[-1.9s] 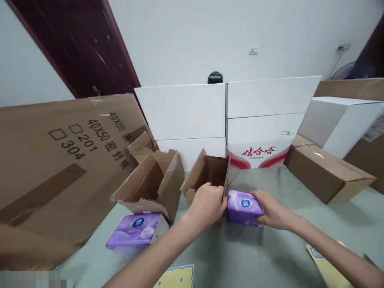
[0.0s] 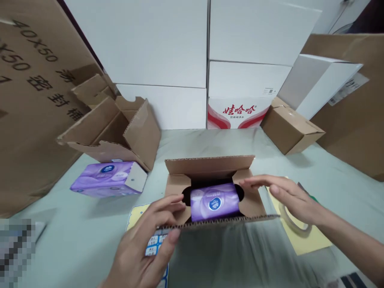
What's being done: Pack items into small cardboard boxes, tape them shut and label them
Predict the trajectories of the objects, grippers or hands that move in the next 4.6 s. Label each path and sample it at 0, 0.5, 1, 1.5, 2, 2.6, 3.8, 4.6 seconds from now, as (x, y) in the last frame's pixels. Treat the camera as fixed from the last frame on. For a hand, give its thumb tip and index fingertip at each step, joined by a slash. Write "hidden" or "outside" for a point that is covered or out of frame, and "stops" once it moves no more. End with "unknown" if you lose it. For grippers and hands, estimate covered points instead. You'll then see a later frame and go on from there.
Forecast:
small brown cardboard box: (215, 196) (206, 197) (210, 196) (220, 200) (216, 210) (216, 205) (217, 209) (222, 206)
roll of clear tape: (295, 218) (295, 218) (299, 212) (286, 187) (222, 189) (239, 196) (237, 192) (237, 196)
left hand: (165, 225)/(171, 225) (178, 196)/(181, 168) (189, 205)/(213, 189) (198, 202)/(212, 197) (204, 177)/(202, 194) (203, 187)/(200, 197) (216, 227)/(217, 196) (236, 195)/(235, 190)
right hand: (273, 184)/(249, 181) (249, 194)/(245, 160) (302, 230)/(297, 225) (299, 187)/(295, 187) (204, 177)/(215, 183) (221, 200)/(217, 187) (219, 194)/(215, 184) (310, 196)/(301, 182)

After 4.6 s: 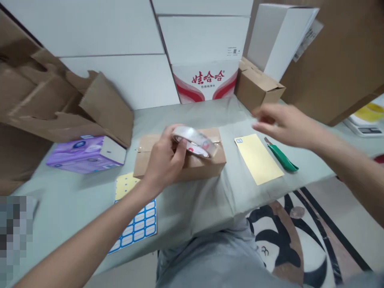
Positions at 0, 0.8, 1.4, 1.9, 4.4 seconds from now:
small brown cardboard box: (180, 157) (180, 157) (180, 157) (180, 157) (168, 153)
roll of clear tape: (194, 142) (182, 187) (161, 142) (149, 117) (178, 138)
green utility knife: (281, 155) (252, 141) (213, 121) (228, 114) (234, 140)
left hand: (187, 136)/(189, 136) (178, 144)/(178, 132) unknown

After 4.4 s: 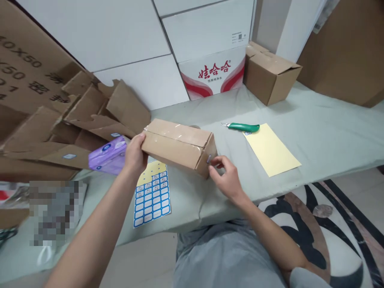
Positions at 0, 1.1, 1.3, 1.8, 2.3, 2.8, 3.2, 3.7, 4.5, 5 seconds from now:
small brown cardboard box: (179, 147) (199, 137) (200, 137) stops
sheet of blue-bordered labels: (151, 193) (151, 193) (151, 193) (151, 193) (150, 194) (159, 195) (155, 196) (150, 202) (151, 194) (151, 194)
small blue-bordered label: (209, 160) (219, 169) (220, 170) (251, 139) hidden hidden hidden hidden (251, 139) (251, 139)
small blue-bordered label: hidden hidden hidden hidden (154, 179) (154, 183) (154, 186) (154, 191) hidden hidden
left hand: (144, 132)/(147, 132) (194, 163)/(204, 151) (196, 165)/(205, 152) (199, 167)/(208, 153) (137, 186)/(131, 181) (152, 180)/(153, 172) (158, 186)/(164, 180) (156, 192)/(169, 179) (162, 176)/(143, 161) (200, 171)/(188, 152)
right hand: (210, 167)/(211, 164) (222, 168)/(222, 168) (213, 174)/(212, 171) (246, 134)/(260, 134) (188, 209)/(183, 198) (173, 206)/(165, 185) (168, 187)/(161, 180) (167, 188)/(157, 185) (212, 172)/(214, 182) (202, 166)/(203, 167)

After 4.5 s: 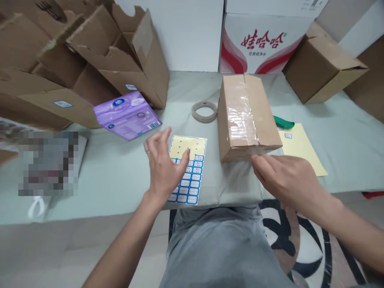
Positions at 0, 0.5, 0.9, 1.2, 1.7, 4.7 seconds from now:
small brown cardboard box: (246, 117) (249, 116) (250, 116) (251, 116) (253, 116) outside
left hand: (190, 151)/(174, 128) (239, 158)/(241, 133) (245, 156)/(241, 132) (241, 156)/(233, 123) (244, 156)/(240, 126) (287, 150)/(284, 151)
right hand: (266, 162)/(262, 174) (252, 153)/(248, 154) (264, 157)/(275, 161) (258, 160)/(281, 138) (234, 160)/(287, 146) outside

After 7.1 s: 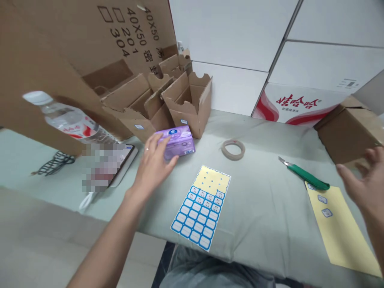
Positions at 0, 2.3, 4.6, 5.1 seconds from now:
small brown cardboard box: (189, 102) (292, 198) hidden hidden
purple tissue pack: (177, 142) (271, 143) (268, 185) (249, 187)
left hand: (177, 155)/(173, 139) (283, 168)/(267, 102) (207, 199)/(207, 177) unknown

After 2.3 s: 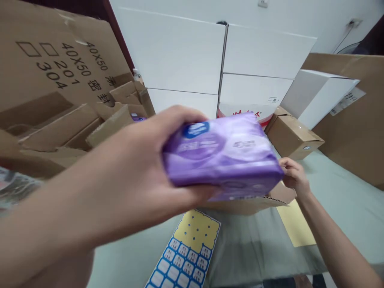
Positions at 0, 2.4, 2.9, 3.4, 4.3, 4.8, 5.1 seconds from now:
small brown cardboard box: (252, 200) hidden hidden (220, 193) (216, 194) (222, 198) (222, 189)
purple tissue pack: (223, 156) (221, 196) (211, 201) (217, 196) (217, 196) hidden hidden
left hand: (202, 186)/(191, 131) (160, 231)/(157, 207) unknown

